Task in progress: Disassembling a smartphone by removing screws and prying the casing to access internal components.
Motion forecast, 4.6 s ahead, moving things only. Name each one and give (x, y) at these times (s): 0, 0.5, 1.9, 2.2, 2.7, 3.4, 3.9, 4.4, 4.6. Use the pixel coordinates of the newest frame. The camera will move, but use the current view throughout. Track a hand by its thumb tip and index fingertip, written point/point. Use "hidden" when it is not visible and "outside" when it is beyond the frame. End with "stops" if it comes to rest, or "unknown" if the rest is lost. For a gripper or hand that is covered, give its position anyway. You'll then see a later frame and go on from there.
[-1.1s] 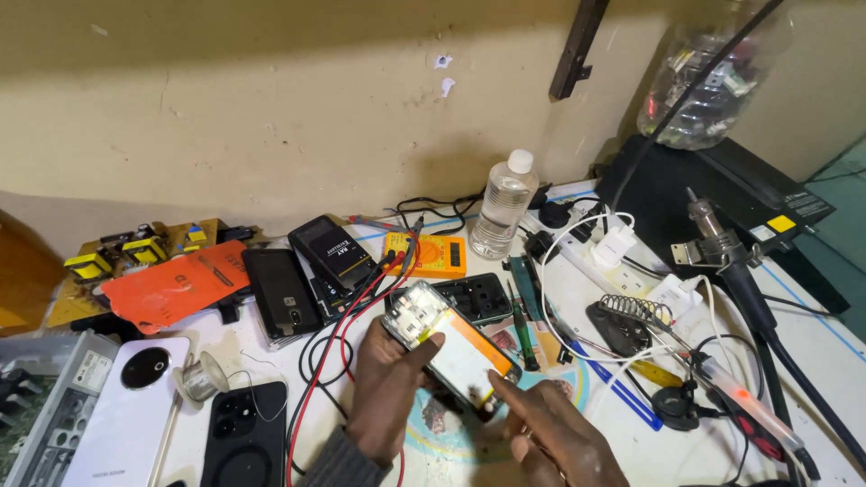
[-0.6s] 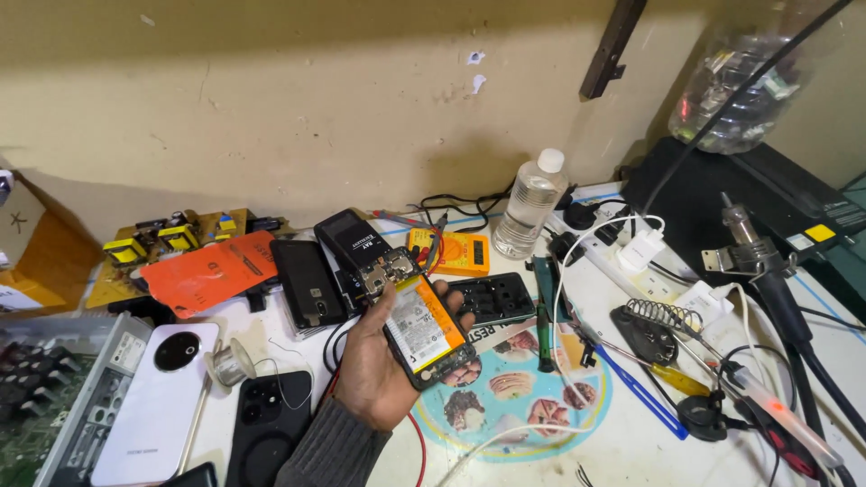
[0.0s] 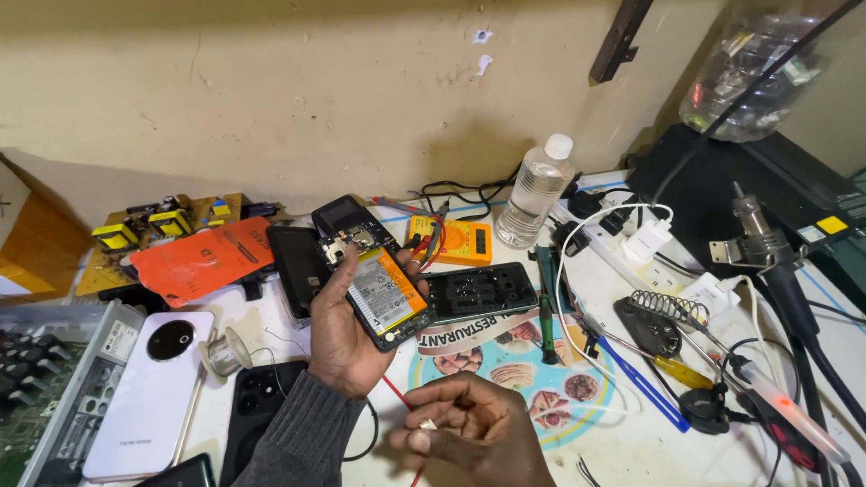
opened smartphone with exposed battery: (380, 288) (383, 294) (383, 295) (395, 300) (471, 410) (486, 362) (424, 371) (406, 294) (408, 288)
white charging cable: (585, 361) (598, 339) (585, 337) (580, 340) (572, 401) (560, 367) (523, 414) (493, 409) (435, 418)
left hand: (351, 246)/(392, 252) (365, 252)/(384, 254) (376, 258)/(386, 260) (389, 259)/(415, 256) (459, 352)/(443, 398) (483, 429)/(497, 388) (453, 372)/(465, 345) (413, 271)/(427, 260) (413, 265)/(426, 254)
right hand: (414, 432)/(408, 400) (511, 360)/(513, 356) (507, 370)/(505, 354) (490, 293)/(483, 270) (454, 367)/(420, 299) (479, 465)/outside (526, 317)/(505, 294) (474, 346)/(465, 349) (464, 348)/(454, 358)

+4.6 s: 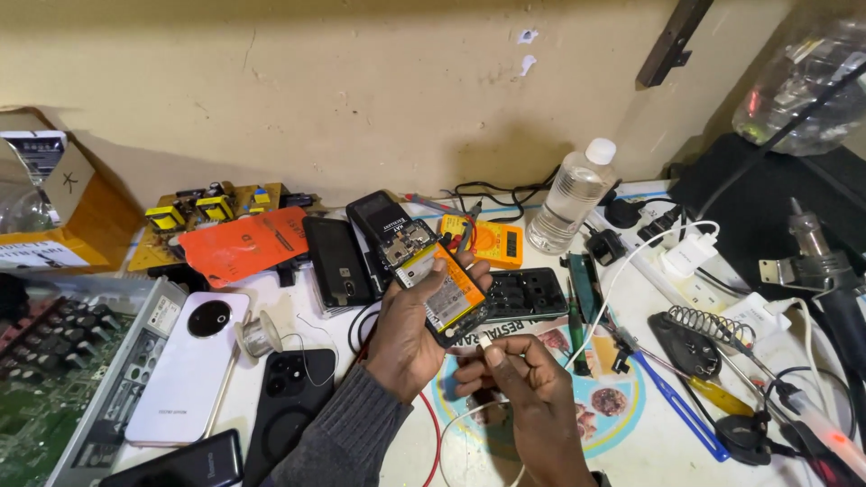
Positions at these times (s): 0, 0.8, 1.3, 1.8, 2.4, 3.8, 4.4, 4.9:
opened smartphone with exposed battery: (438, 284) (451, 286) (453, 288) (475, 378) (492, 356) (467, 373) (480, 378) (482, 376)
white charging cable: (467, 411) (474, 420) (511, 422) (582, 318) stops
yellow multimeter with test leads: (482, 241) (482, 241) (482, 241) (482, 241) (482, 241) (482, 241) (495, 247) (463, 151)
left hand: (445, 261)/(458, 252) (461, 267)/(458, 247) (463, 272)/(464, 248) (480, 361)/(446, 296) (487, 329)/(464, 295) (427, 273)/(433, 269) (471, 260)/(489, 219) (458, 201)/(438, 143)
right hand: (491, 348)/(480, 358) (494, 348)/(479, 358) (506, 351)/(495, 360) (505, 359)/(503, 388) (479, 374)/(492, 345) (472, 418)/(490, 343) (485, 417)/(496, 346) (486, 412)/(494, 341)

